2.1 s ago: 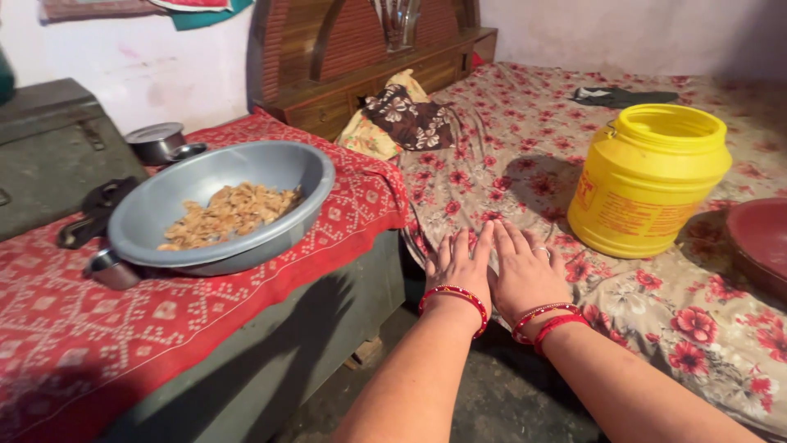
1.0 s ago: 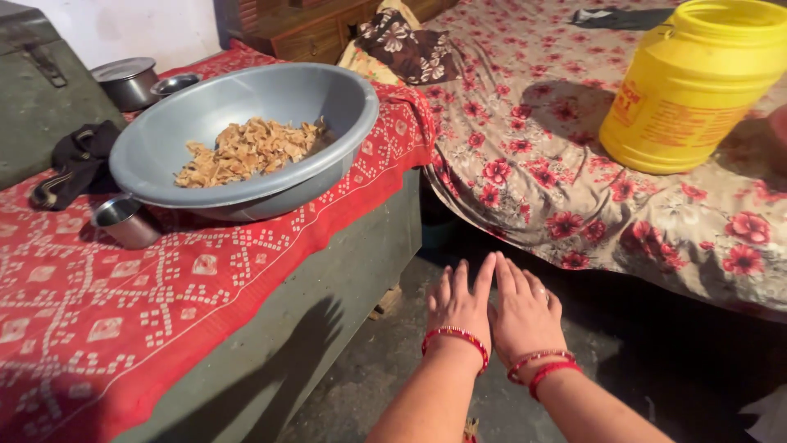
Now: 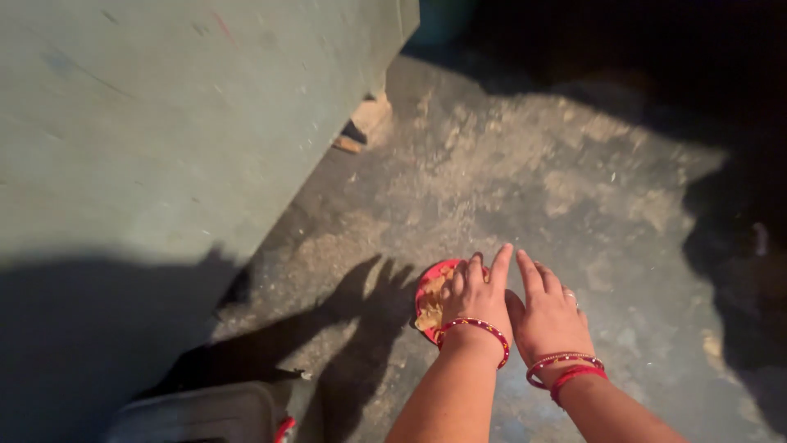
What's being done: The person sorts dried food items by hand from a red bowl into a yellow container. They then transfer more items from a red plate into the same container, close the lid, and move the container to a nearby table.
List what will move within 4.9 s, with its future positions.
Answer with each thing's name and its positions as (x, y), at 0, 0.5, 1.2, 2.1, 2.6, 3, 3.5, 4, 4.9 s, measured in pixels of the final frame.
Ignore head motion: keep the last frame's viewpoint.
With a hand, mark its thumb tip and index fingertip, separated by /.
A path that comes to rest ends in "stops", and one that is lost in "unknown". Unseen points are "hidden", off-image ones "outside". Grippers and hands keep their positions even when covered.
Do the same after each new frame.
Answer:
red plastic lid: (457, 303) (457, 303) (496, 254) (502, 265) (526, 264) (551, 266) (580, 275) (719, 314) outside
small heap of dried chips: (433, 305) (433, 305) (500, 249) (506, 259) (534, 256) (555, 259) (589, 284) outside hidden
left hand: (500, 300)/(503, 245) (508, 293)/(484, 242) (481, 282)/(458, 312) (480, 307)/(460, 296) (492, 299)/(475, 280) (500, 297)/(482, 277) (516, 304)/(494, 279) (588, 309)/(533, 265) outside
right hand: (506, 298)/(524, 257) (540, 277)/(546, 247) (532, 219)/(549, 200) (559, 255)/(563, 233) (595, 272)/(599, 245) (618, 280)/(636, 254) (658, 280)/(699, 259) outside unknown

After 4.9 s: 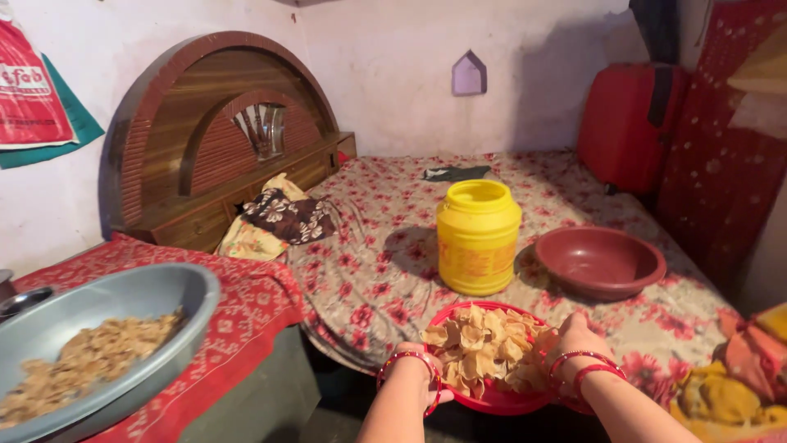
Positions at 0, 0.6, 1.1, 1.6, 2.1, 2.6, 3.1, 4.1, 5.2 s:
red plastic lid: (492, 357) (562, 296) (575, 245) (601, 228) (604, 250) (595, 268) (590, 262) (611, 247) (605, 213)
small heap of dried chips: (487, 348) (558, 290) (570, 237) (598, 223) (603, 248) (594, 267) (593, 248) (580, 268) (580, 268)
left hand: (447, 357)/(428, 343) (523, 298)/(505, 287) (535, 245)/(521, 236) (566, 232)/(554, 223) (578, 243)/(563, 241) (571, 256)/(560, 253) (580, 247)/(569, 248) (566, 237)/(557, 236) (569, 218)/(560, 213)
right hand: (553, 327)/(565, 329) (607, 294)/(635, 274) (611, 250)/(643, 234) (626, 232)/(661, 221) (633, 262)/(656, 251) (614, 283)/(645, 280) (589, 246)/(598, 254) (637, 235)/(645, 243) (641, 212)/(644, 219)

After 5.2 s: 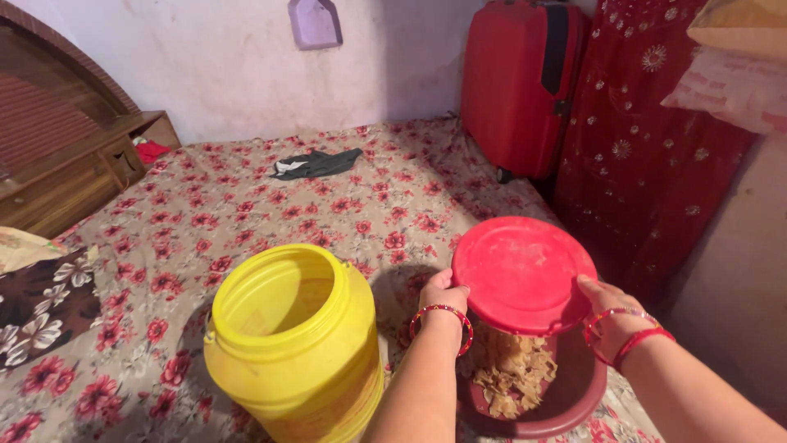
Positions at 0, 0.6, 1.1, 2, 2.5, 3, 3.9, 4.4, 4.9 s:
red plastic lid: (524, 274) (441, 256) (313, 266) (296, 301) (304, 300) (300, 301) (269, 300) (258, 306) (250, 304)
yellow plastic container with wire handle: (298, 347) (298, 347) (298, 347) (298, 347) (298, 347) (298, 347) (313, 361) (323, 371) (307, 375)
left hand: (466, 288)/(451, 271) (385, 266)/(377, 255) (250, 267)/(247, 278) (241, 274)/(229, 256) (273, 275)/(259, 256) (273, 279)/(257, 259) (238, 283)/(245, 279) (244, 304)/(254, 297) (231, 300)/(243, 286)
right hand: (584, 277)/(584, 280) (497, 250)/(505, 248) (364, 257)/(374, 256) (320, 273)/(340, 248) (312, 276)/(334, 248) (309, 276)/(334, 250) (246, 317)/(254, 276) (240, 364)/(212, 314) (215, 362)/(201, 313)

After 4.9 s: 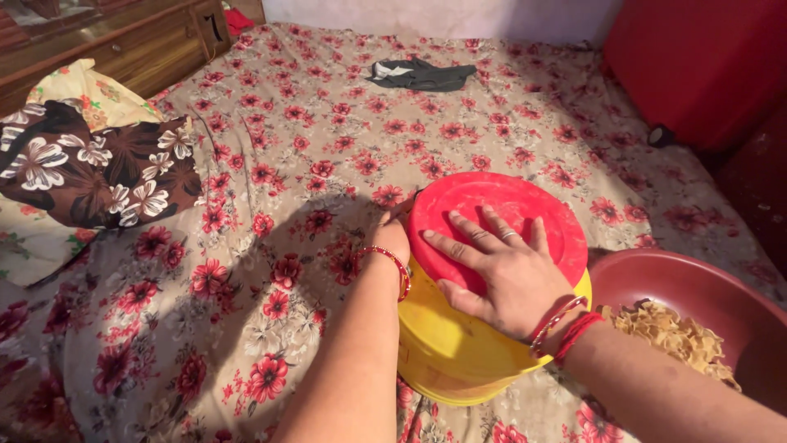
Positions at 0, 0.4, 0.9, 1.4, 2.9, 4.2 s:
red plastic lid: (498, 236) (499, 239) (500, 240) (515, 252) (498, 250) (497, 242)
yellow plastic container with wire handle: (480, 320) (478, 323) (485, 322) (504, 332) (488, 326) (489, 315)
left hand: (400, 214)/(413, 201) (401, 218)/(414, 206) (407, 217)/(420, 202) (459, 171)/(433, 182) (429, 180)/(422, 200) (434, 177)/(423, 182)
right hand: (443, 294)/(426, 230) (430, 277)/(422, 223) (452, 235)/(454, 199) (539, 171)/(558, 182) (490, 219)/(513, 186) (485, 190)/(503, 171)

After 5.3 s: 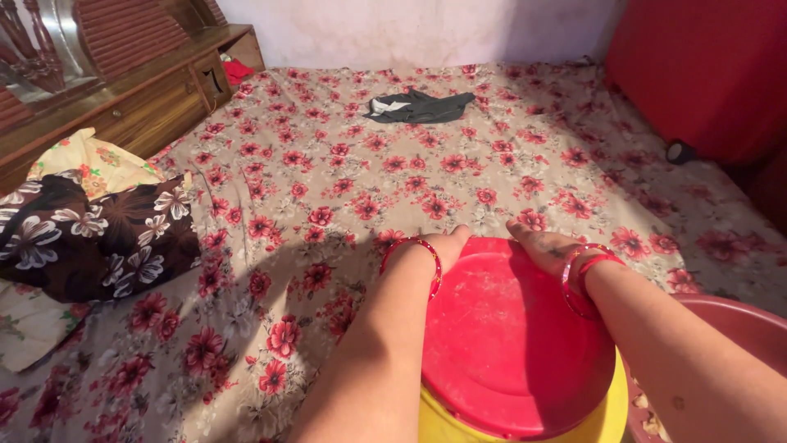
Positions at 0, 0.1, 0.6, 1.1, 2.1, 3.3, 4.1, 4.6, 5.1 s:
red plastic lid: (514, 335) (516, 336) (518, 332) (506, 330) (525, 250) (629, 140) (619, 347) (636, 380) hidden
yellow plastic container with wire handle: (516, 412) (519, 414) (520, 409) (506, 410) (521, 412) outside outside outside outside
left hand: (465, 228)/(448, 250) (466, 226)/(449, 246) (454, 229)/(429, 244) (436, 214)/(427, 212) (380, 201)/(386, 190) unknown
right hand: (511, 222)/(509, 247) (514, 223)/(513, 244) (507, 225)/(525, 236) (526, 230)/(518, 232) (652, 118)/(646, 102) outside outside unknown

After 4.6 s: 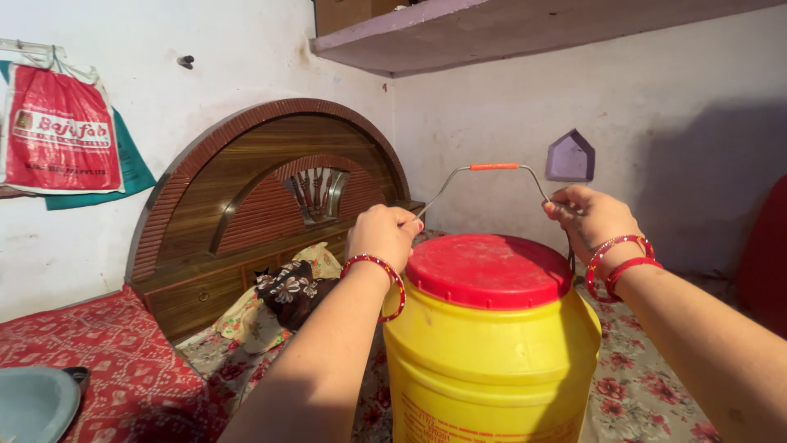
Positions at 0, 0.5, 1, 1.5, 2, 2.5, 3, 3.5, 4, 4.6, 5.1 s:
red plastic lid: (488, 267) (451, 262) (401, 265) (368, 252) (244, 257) (130, 250) (0, 258) outside outside outside outside
yellow plastic container with wire handle: (492, 363) (459, 366) (409, 375) (377, 368) (257, 396) (161, 397) (44, 429) (47, 414) outside outside outside
left hand: (418, 222)/(419, 228) (376, 220)/(373, 220) (319, 225)/(313, 225) (258, 248)/(256, 252) (92, 252)/(90, 264) outside outside outside outside outside unknown
right hand: (546, 208)/(555, 202) (507, 195)/(511, 197) (461, 194)/(464, 195) (431, 177)/(434, 176) (317, 171)/(326, 170) (208, 156)/(223, 154) (106, 154)/(123, 154) (74, 173)/(102, 164) (43, 134)/(71, 128) outside outside

